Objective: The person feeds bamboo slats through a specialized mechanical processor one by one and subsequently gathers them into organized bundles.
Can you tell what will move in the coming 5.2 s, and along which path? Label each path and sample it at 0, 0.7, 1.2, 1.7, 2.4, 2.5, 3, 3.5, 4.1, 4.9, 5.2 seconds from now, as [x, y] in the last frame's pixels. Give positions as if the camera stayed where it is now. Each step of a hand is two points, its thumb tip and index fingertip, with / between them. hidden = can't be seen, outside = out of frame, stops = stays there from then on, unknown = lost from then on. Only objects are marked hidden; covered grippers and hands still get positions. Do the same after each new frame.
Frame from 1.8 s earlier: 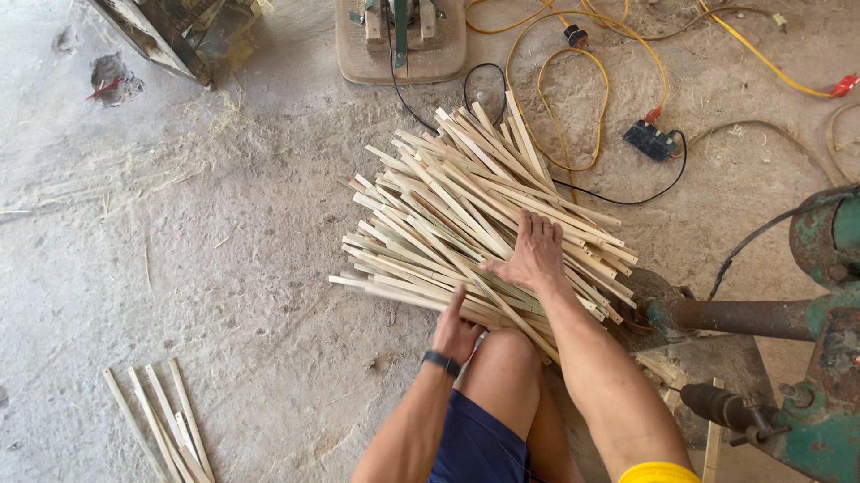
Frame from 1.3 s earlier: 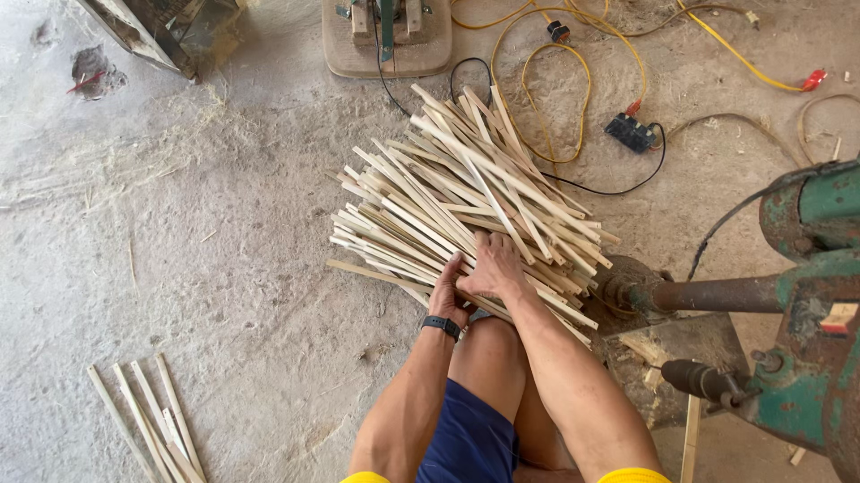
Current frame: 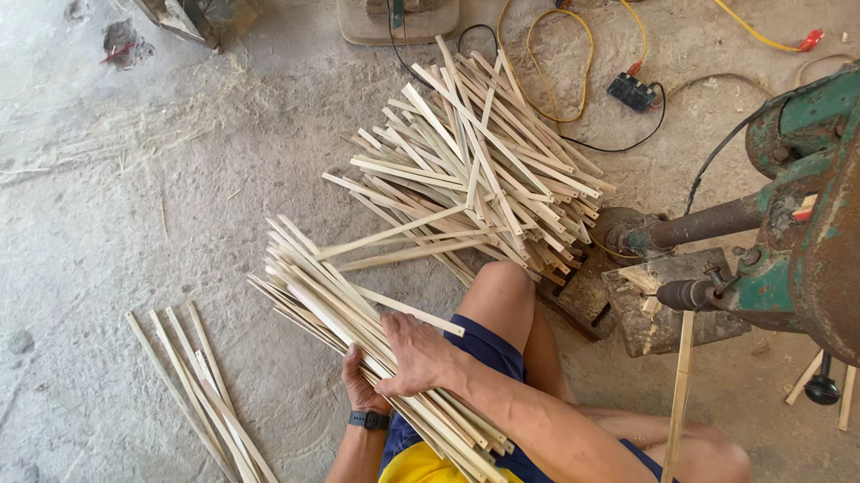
bundle of bamboo slats: [376, 349] [361, 368] [370, 371] [371, 373] [237, 381] [231, 394] [275, 355] [175, 266] [362, 245] [298, 247] [302, 359]
left hand: [358, 348]/[372, 321] [336, 395]/[356, 335] [336, 394]/[365, 327] [339, 385]/[366, 355] [283, 378]/[305, 333] [276, 382]/[302, 334] [224, 384]/[282, 327] [109, 357]/[104, 239] [397, 276]/[351, 223] [319, 298]/[297, 264] [295, 311]/[297, 313]
right hand: [383, 388]/[388, 315] [378, 433]/[395, 353] [346, 272]/[351, 252] [348, 319]/[383, 326] [258, 363]/[282, 350] [238, 379]/[274, 351] [317, 459]/[305, 330] [253, 308]/[212, 200] [371, 281]/[376, 215] [293, 315]/[304, 275] [290, 352]/[310, 309]

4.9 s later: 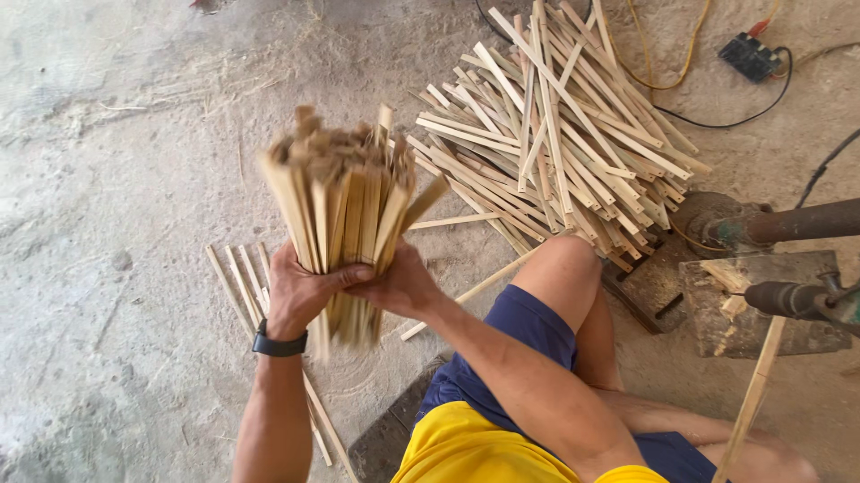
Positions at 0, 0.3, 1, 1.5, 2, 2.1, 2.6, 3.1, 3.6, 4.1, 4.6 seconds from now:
bundle of bamboo slats: [343, 221] [345, 329] [360, 269] [351, 272] stops
bundle of bamboo slats: [564, 121] [564, 121] [564, 121] [564, 121] [564, 121] [564, 121] [564, 121] [554, 115] [528, 111] [511, 144] [504, 159]
single bamboo slat: [470, 293] [470, 293] [483, 270] [512, 240] [501, 212] hidden hidden hidden hidden hidden hidden
left hand: [363, 272]/[343, 237] [340, 282]/[343, 283] [390, 278]/[351, 247] [419, 278]/[417, 270] [293, 258]/[296, 263] [272, 266]/[276, 269] [302, 175]/[305, 189] [495, 183]/[453, 198] [544, 189]/[520, 210] [491, 174]/[498, 184] [485, 189]/[489, 193]
right hand: [337, 287]/[349, 249] [333, 322]/[354, 281] [465, 292]/[464, 292] [479, 265]/[476, 257] [479, 227]/[477, 231] [481, 209]/[480, 207] [505, 155]/[510, 147] [590, 117]/[638, 103] [559, 153]/[576, 157] [496, 190]/[540, 158] [494, 213]/[525, 172]

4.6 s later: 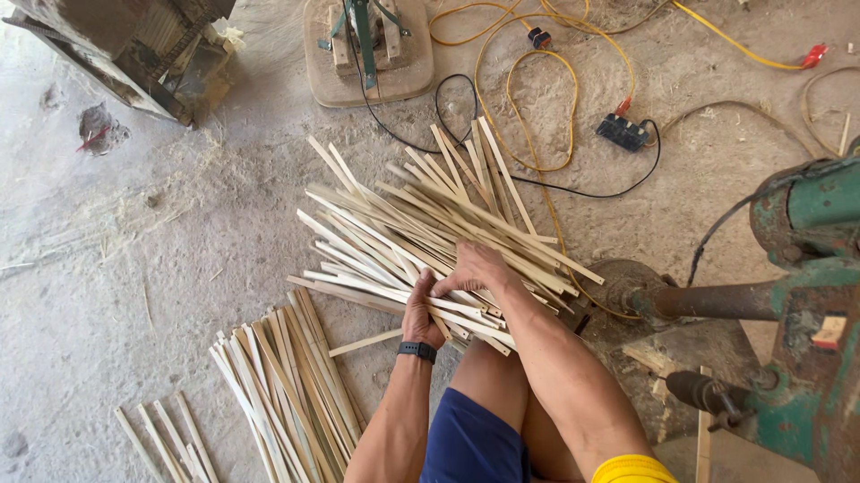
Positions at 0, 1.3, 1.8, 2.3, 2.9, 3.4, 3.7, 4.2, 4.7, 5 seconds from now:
bundle of bamboo slats: [430, 262] [250, 409] outside outside [334, 468] [283, 451] [286, 450] [302, 407] [278, 399] [278, 399]
bundle of bamboo slats: [477, 201] [477, 201] [477, 201] [477, 201] [477, 201] [477, 201] [477, 201] [477, 201] [435, 251] [436, 259]
left hand: [424, 274]/[430, 276] [302, 412]/[293, 367] outside/[303, 403] outside/[301, 445] [340, 442]/[353, 391] [277, 389]/[282, 382] [274, 406]/[264, 410] [347, 387]/[262, 406] [422, 313]/[414, 325] [449, 271]/[428, 280]
right hand: [438, 297]/[463, 248] [311, 479]/[323, 382] outside/[349, 417] outside/[351, 439] outside/[347, 410] [251, 447]/[281, 399] [292, 438]/[321, 388] [402, 335]/[402, 333] [488, 241]/[527, 211] [461, 253]/[485, 248]

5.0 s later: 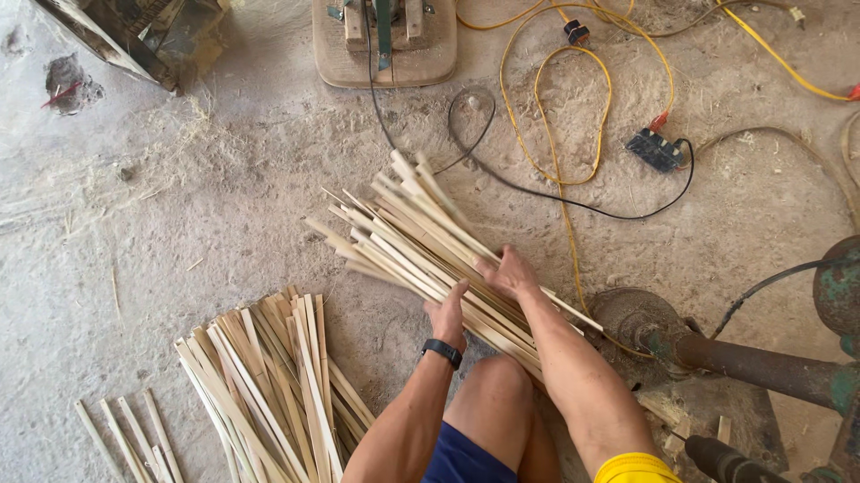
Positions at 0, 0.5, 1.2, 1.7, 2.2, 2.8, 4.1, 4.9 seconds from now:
bundle of bamboo slats: [450, 268] [433, 270] [404, 236] [438, 375] [446, 386] outside outside outside
left hand: [463, 282]/[438, 288] [456, 280]/[461, 288] [464, 344]/[438, 270] [465, 446]/[426, 329] [477, 448]/[452, 380] outside outside/[624, 482] [603, 408]/[604, 395]
right hand: [476, 263]/[500, 257] [459, 303]/[483, 273] [421, 336]/[452, 253] [419, 418]/[450, 344] [425, 411]/[436, 369] outside outside outside

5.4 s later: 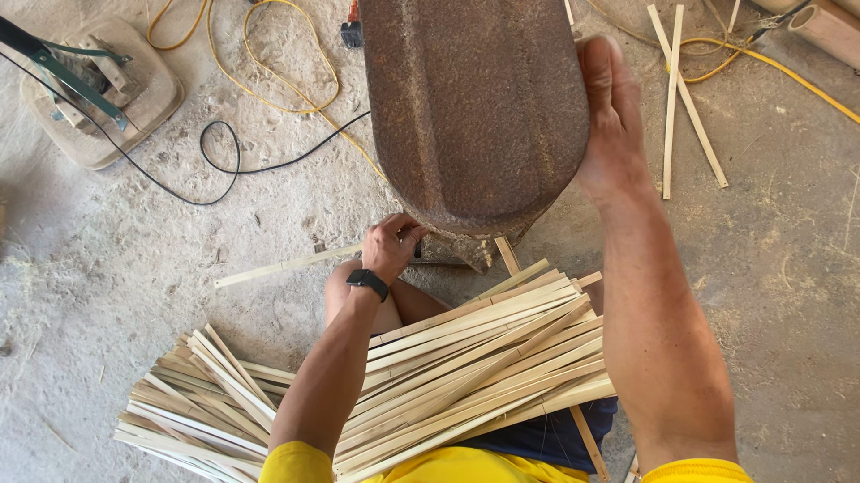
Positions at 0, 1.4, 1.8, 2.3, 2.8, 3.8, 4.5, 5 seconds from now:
drill press lever with black knob: hidden [589, 149] [590, 171] hidden hidden hidden [589, 112] [591, 148]
single bamboo slat: [322, 256] [318, 241] [316, 241] [265, 236] [262, 220] stops
single bamboo slat: hidden hidden hidden hidden [422, 339] [318, 250] stops
left hand: [425, 228]/[417, 226] [412, 221]/[408, 223] [404, 224]/[397, 228] [370, 203]/[361, 197] [505, 293]/[504, 290] [401, 236]/[395, 245] [409, 232]/[405, 233] [406, 234]/[403, 235]
right hand: [606, 61]/[558, 82] [614, 148]/[587, 151] [609, 171]/[585, 164] [588, 39]/[537, 57] [580, 34]/[523, 39] [586, 50]/[533, 55] [609, 123]/[573, 118] [613, 145]/[582, 147]

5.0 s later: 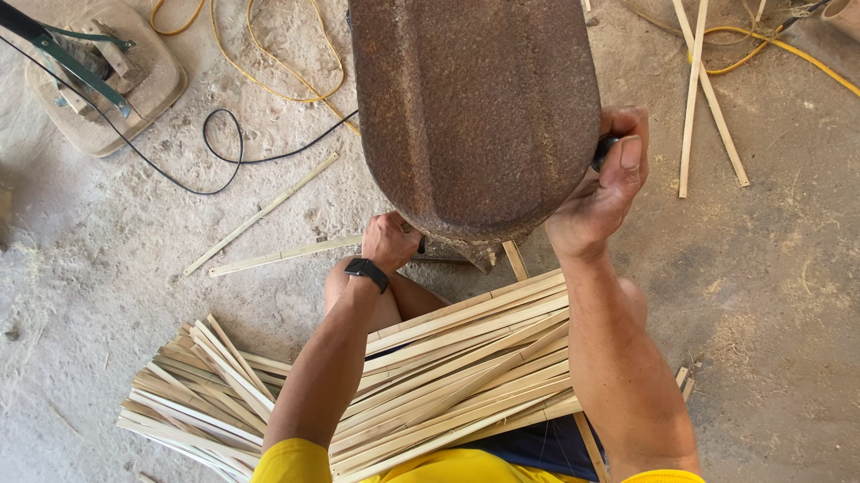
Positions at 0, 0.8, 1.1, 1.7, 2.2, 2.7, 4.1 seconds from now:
drill press lever with black knob: [605, 152] hidden hidden hidden hidden hidden [606, 171]
single bamboo slat: [316, 248] [304, 245] [287, 230] stops
single bamboo slat: hidden hidden hidden [346, 273] [307, 240] [308, 241] [308, 252]
left hand: [409, 231]/[407, 232] [411, 224]/[410, 223] [443, 250]/[444, 257] [435, 252]/[434, 243] [404, 231]/[404, 228] [410, 228]/[412, 224] [416, 229]/[413, 230]
right hand: [630, 148]/[595, 149] [581, 0]/[540, 37] [576, 3]/[530, 21] [577, 6]/[537, 11] [576, 12]/[535, 5] [585, 21]/[534, 34] [629, 171]/[601, 157]

